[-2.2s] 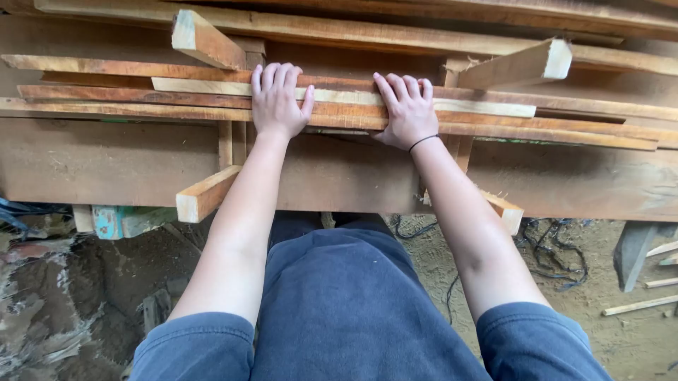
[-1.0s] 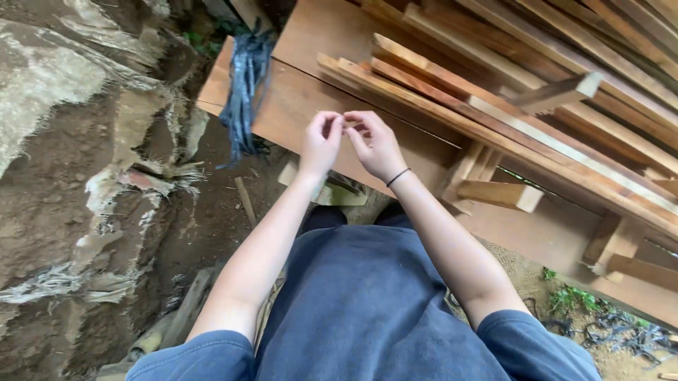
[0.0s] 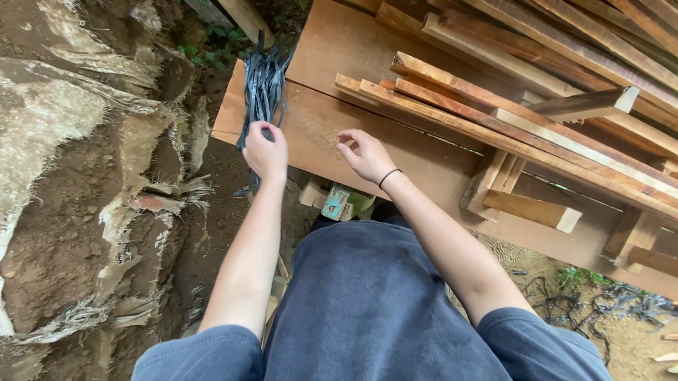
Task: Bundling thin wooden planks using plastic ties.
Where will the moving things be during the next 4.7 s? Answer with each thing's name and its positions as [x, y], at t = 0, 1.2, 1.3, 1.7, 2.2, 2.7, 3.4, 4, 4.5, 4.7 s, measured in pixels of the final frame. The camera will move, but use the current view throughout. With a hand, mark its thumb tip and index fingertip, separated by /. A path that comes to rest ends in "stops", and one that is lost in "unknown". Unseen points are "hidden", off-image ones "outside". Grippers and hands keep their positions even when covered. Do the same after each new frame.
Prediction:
black plastic tie: hidden [474, 177] [474, 173] [475, 167] [466, 161] [507, 131] [494, 137] [490, 133] [484, 147] [486, 144]
left hand: [272, 127]/[270, 128] [412, 141]/[430, 139] [413, 144]/[429, 140] [422, 146]/[435, 136] [426, 168]/[409, 167] [489, 182]/[487, 181] [519, 112]/[504, 118] [480, 135]/[475, 135] [485, 135]/[484, 136] [475, 134]/[475, 138]
right hand: [341, 148]/[338, 137] [482, 103]/[475, 104] [484, 105]/[477, 104] [480, 107]/[480, 104] [498, 147]/[481, 139] [512, 143]/[514, 149] [496, 144]/[490, 145] [504, 128]/[508, 126] [491, 148]/[489, 142] [503, 138]/[500, 135]

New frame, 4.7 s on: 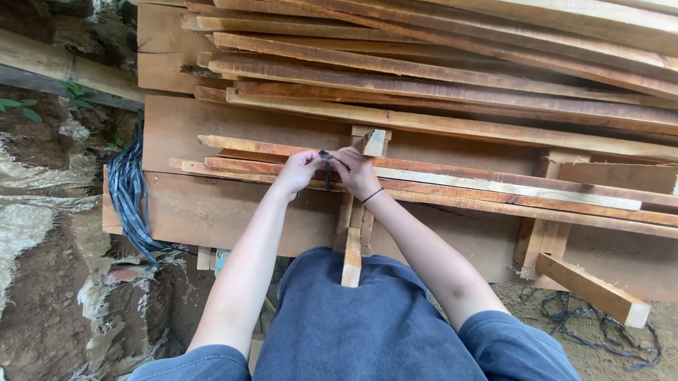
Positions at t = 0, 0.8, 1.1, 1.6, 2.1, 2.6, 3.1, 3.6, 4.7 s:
left hand: [322, 157]/[324, 161] [330, 185]/[336, 200] [319, 181]/[329, 184] [330, 166]/[337, 179] [325, 164]/[330, 182] [326, 172]/[330, 185] [335, 165]/[342, 172] [325, 171]/[327, 172] [323, 158]/[324, 168]
right hand: [331, 160]/[328, 158] [331, 128]/[331, 135] [334, 127]/[330, 136] [334, 133]/[333, 137] [335, 127]/[334, 132] [338, 127]/[339, 133] [338, 128]/[335, 133] [332, 128]/[329, 136] [327, 139]/[332, 140]

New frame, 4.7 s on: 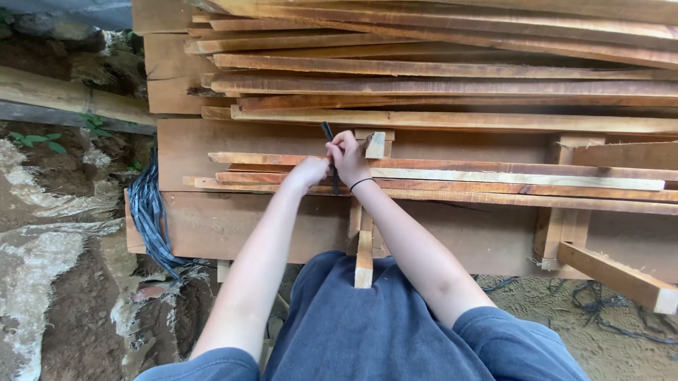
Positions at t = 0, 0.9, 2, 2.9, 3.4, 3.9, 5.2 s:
left hand: [328, 162]/[331, 172] [321, 149]/[327, 150] [322, 159]/[321, 157] [323, 159]/[322, 157] [325, 157]/[322, 154] [324, 151]/[321, 155] [321, 144]/[318, 152]
right hand: [330, 144]/[334, 143] [327, 146]/[327, 154] [330, 157]/[330, 155] [332, 164]/[329, 141] [330, 165]/[331, 146] [331, 163]/[330, 142] [326, 161]/[331, 158]

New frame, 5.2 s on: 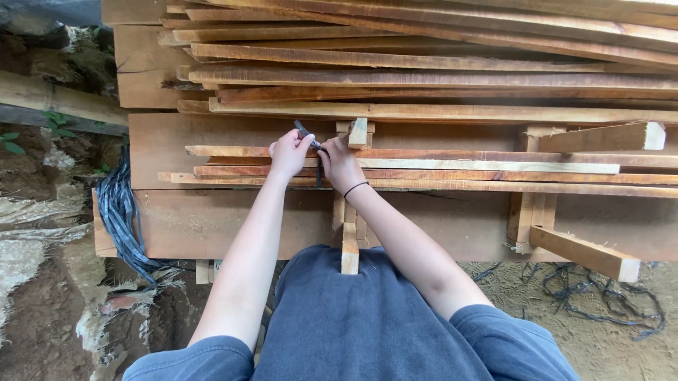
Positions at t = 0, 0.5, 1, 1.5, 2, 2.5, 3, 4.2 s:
black plastic tie: [318, 150] [320, 151] [319, 153] [315, 149] [316, 151] [296, 142] stops
left hand: [312, 136]/[309, 144] [318, 148]/[317, 144] [314, 142]/[316, 144] [316, 121]/[311, 130] [314, 114]/[309, 125] [237, 159]/[236, 153] [165, 226]/[165, 223] [177, 189]/[183, 187]
right hand: [318, 151]/[322, 148] [321, 153]/[324, 150] [320, 156]/[325, 153] [324, 157]/[326, 152] [321, 163]/[330, 163] [306, 146]/[305, 137] [197, 178]/[198, 172] [171, 150]/[165, 152]

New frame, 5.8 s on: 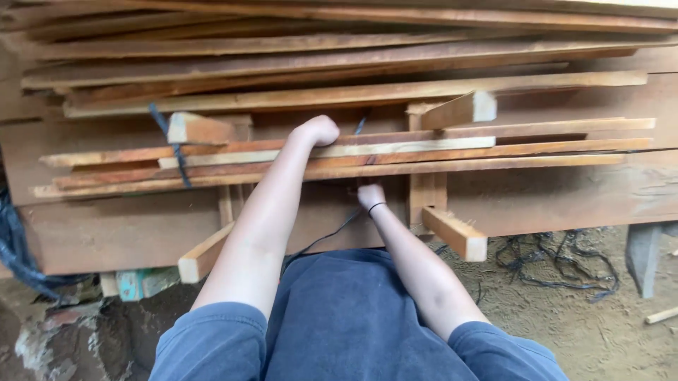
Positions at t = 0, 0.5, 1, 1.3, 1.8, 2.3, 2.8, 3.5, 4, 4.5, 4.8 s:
black plastic tie: [355, 212] [345, 194] [350, 198] [344, 190] [352, 155] [355, 132] [346, 127] [354, 138] [351, 137] [347, 131] [350, 139]
left hand: [337, 137]/[335, 137] [356, 122]/[359, 123] [349, 128]/[348, 128] [347, 125]/[349, 128] [342, 121]/[347, 127] [343, 119]/[345, 123] [342, 111]/[333, 99] [354, 131]/[355, 126] [346, 126]/[346, 124] [344, 96]/[350, 114] [342, 98]/[350, 109]
right hand: [365, 188]/[365, 193] [343, 192]/[345, 200] [355, 189]/[352, 189] [347, 193]/[350, 181] [351, 152]/[344, 148] [356, 126]/[358, 114] [344, 130]/[347, 141] [358, 120]/[357, 130] [352, 143]/[348, 140] [349, 127]/[342, 136] [349, 168]/[353, 173]

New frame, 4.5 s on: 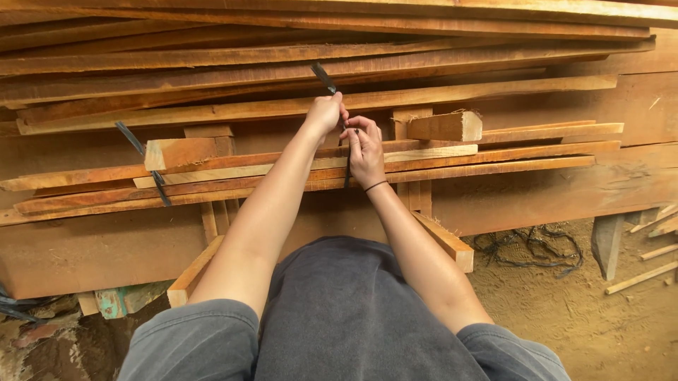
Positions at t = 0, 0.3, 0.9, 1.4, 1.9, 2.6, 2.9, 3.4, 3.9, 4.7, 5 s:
black plastic tie: [345, 132] [349, 140] [362, 138] [349, 133] [349, 141] [353, 144] [349, 148] [350, 138] stops
left hand: [341, 93]/[348, 112] [339, 94]/[347, 106] [360, 142]/[362, 139] [348, 114]/[354, 123] [346, 108]/[352, 118] [353, 128]/[357, 139] [352, 133]/[353, 140] [340, 117]/[345, 123] [338, 146]/[345, 141] [341, 144]/[346, 140] [347, 144]/[349, 141]
right hand: [350, 131]/[342, 139] [350, 172]/[353, 177] [361, 139]/[355, 150] [348, 139]/[345, 149] [348, 164]/[346, 173] [347, 154]/[345, 159] [346, 168]/[347, 175] [349, 142]/[353, 143] [348, 142]/[345, 143] [350, 139]/[347, 142] [346, 142]/[357, 138]

